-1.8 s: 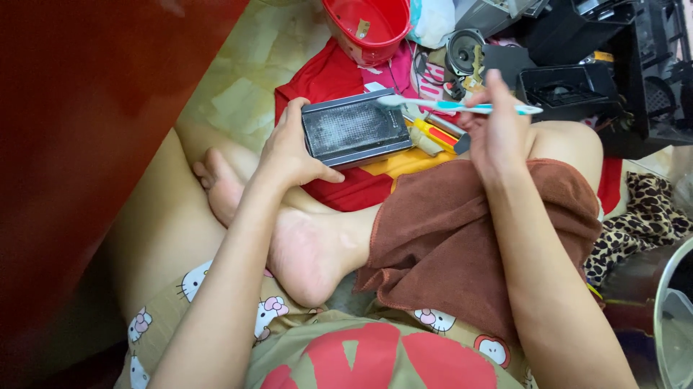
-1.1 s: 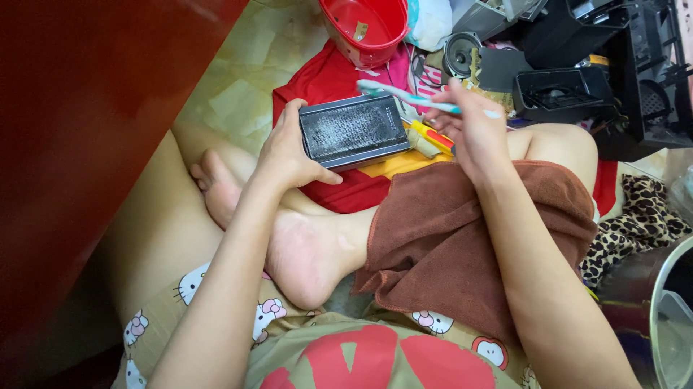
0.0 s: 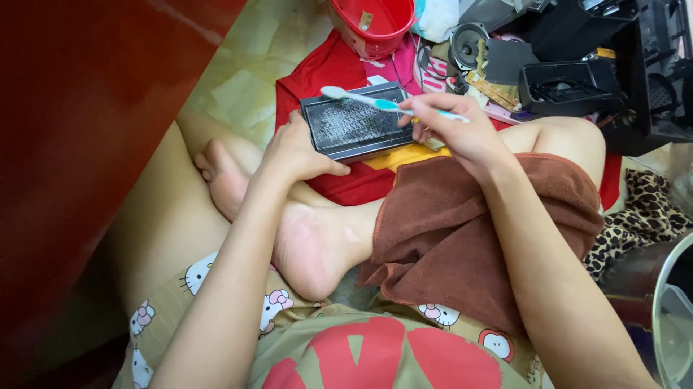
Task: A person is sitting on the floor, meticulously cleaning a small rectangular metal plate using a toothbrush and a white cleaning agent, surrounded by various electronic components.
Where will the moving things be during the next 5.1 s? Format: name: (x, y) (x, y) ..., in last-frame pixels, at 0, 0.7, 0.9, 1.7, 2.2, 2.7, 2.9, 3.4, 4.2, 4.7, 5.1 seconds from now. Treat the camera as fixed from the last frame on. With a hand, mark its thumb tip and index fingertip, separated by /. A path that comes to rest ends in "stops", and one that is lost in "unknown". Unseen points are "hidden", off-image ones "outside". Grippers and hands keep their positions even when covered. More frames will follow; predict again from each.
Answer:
white and teal toothbrush: (395, 107) (434, 105) (447, 100) (446, 96) (424, 99) (421, 122) (406, 128) (423, 120) (456, 105) (460, 106) (419, 119)
left hand: (349, 172)/(303, 121) (436, 225)/(392, 191) (445, 214)/(387, 208) (416, 191)/(393, 211) (411, 201)/(397, 204) (417, 190)/(393, 206) (417, 188)/(391, 207) (419, 190)/(393, 207) (416, 187)/(388, 211) (417, 187)/(389, 210) (418, 199)/(393, 205)
right hand: (416, 102)/(404, 102) (467, 70)/(452, 97) (487, 69)/(469, 85) (481, 65)/(464, 87) (453, 76)/(434, 92) (446, 78)/(432, 108) (423, 95)/(415, 118) (449, 75)/(435, 107) (496, 66)/(478, 101) (498, 66)/(481, 99) (438, 88)/(432, 107)

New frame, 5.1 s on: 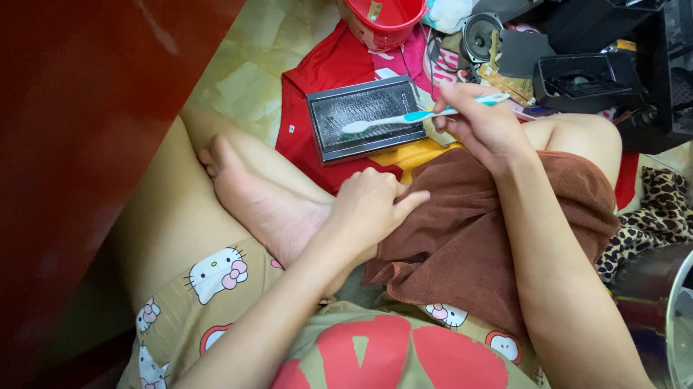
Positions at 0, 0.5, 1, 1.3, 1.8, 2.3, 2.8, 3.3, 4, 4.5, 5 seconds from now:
white and teal toothbrush: (426, 115) (414, 105) (437, 95) (436, 113) (451, 112) (469, 98) (458, 111) (470, 110) (474, 106) (476, 102) (470, 102)
left hand: (424, 197)/(398, 203) (295, 157)/(283, 147) (295, 161)/(291, 153) (293, 158)/(288, 153) (294, 156)/(287, 152) (291, 158)/(286, 147) stops
right hand: (446, 83)/(439, 102) (440, 90)/(424, 96) (466, 77)/(450, 87) (465, 77)/(452, 99) (477, 64)/(466, 103) (501, 60)/(491, 89) (483, 65)/(475, 99) (497, 64)/(488, 93) (507, 57)/(493, 98) (516, 58)/(496, 95) (505, 59)/(489, 94)

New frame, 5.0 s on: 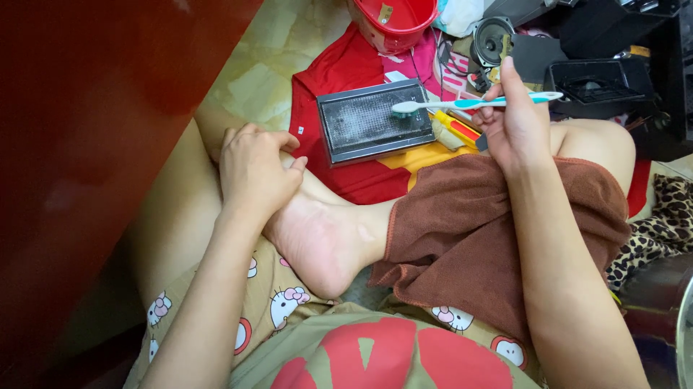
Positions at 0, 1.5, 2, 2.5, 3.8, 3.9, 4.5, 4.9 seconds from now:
white and teal toothbrush: (478, 104) (431, 107) (433, 114) (454, 109) (463, 103) (468, 97) (479, 97) (474, 109)
right hand: (513, 60)/(497, 95) (451, 96)/(439, 96) (452, 99)/(443, 104) (491, 66)/(473, 95) (507, 64)/(480, 75) (517, 61)/(491, 74) (528, 62)/(500, 74) (517, 63)/(492, 79)

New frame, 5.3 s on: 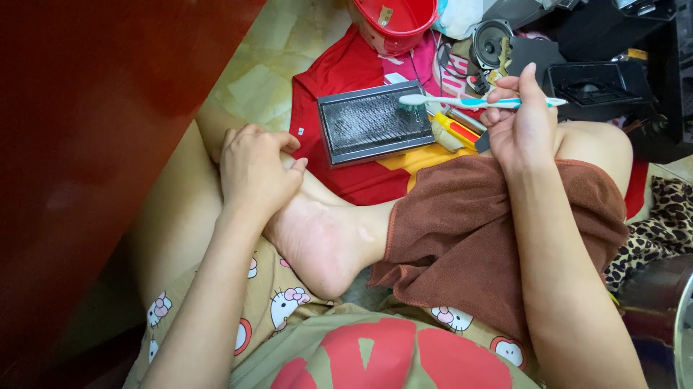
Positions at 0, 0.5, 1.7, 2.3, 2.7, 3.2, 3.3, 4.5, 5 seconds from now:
white and teal toothbrush: (483, 103) (482, 115) (452, 123) (472, 125) (472, 125) (523, 147) (545, 144) stops
black speaker box with metal mesh plate: (376, 122) (376, 122) (376, 123) (394, 133) (395, 139) (393, 132) stops
left hand: (295, 162)/(294, 149) (297, 161)/(294, 148) (345, 175)/(324, 91) (353, 178)/(350, 103) (359, 183)/(351, 110) (333, 116)/(339, 84) (350, 104)/(363, 81) (424, 12)/(441, 3) (405, 11)/outside
right hand: (538, 66)/(505, 78) (533, 68)/(503, 82) (484, 75)/(461, 98) (519, 68)/(490, 85) (516, 66)/(488, 84) (585, 101)/(548, 120) (624, 99)/(580, 115) (602, 104)/(570, 114) (605, 106)/(571, 115)

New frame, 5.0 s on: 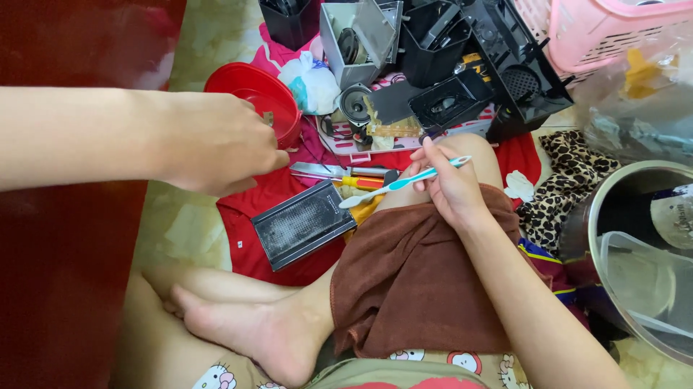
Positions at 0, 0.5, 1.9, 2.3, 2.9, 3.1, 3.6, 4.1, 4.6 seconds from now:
white and teal toothbrush: (406, 182) (405, 183) (407, 185) (406, 184) (366, 198) (355, 203) (316, 218) (333, 223) (340, 220)
left hand: (242, 177)/(253, 156) (235, 165)/(246, 143) (229, 162)/(236, 143) (268, 172)/(268, 158) (246, 189)/(284, 191) (246, 191)/(281, 198) (249, 184)/(282, 197) (248, 180)/(277, 197) (249, 187)/(271, 203)
right hand: (431, 139)/(415, 154) (431, 141)/(415, 156) (432, 145)/(416, 160) (427, 141)/(413, 157) (379, 193)/(374, 183) (370, 194)/(365, 185) (329, 210)/(325, 203) (343, 212)/(340, 205) (348, 217)/(343, 205)

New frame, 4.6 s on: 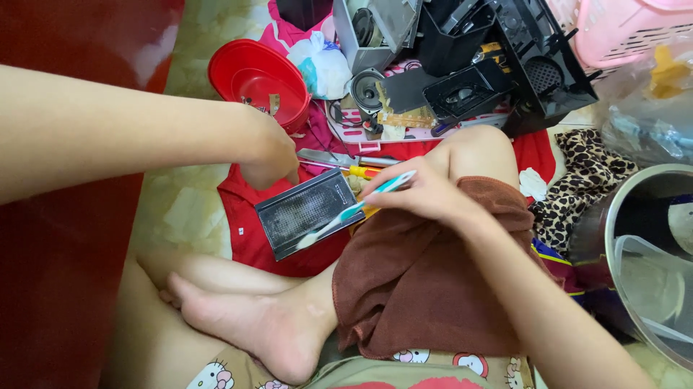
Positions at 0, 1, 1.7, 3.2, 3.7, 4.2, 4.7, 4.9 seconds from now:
white and teal toothbrush: (356, 209) (388, 177) (406, 175) stops
left hand: (263, 170)/(285, 187) (261, 180)/(298, 195) (258, 185)/(306, 197) (228, 172)/(226, 157) (213, 165)/(246, 150) (272, 152)/(282, 143) (238, 182)/(248, 155) (241, 180)/(251, 150)
right hand: (365, 206)/(360, 193) (403, 171)/(401, 162) (418, 161)/(416, 160) (420, 155)/(418, 156) (426, 159)/(418, 158) (419, 156)/(417, 157) (426, 159)/(420, 159) (426, 159)/(420, 160)

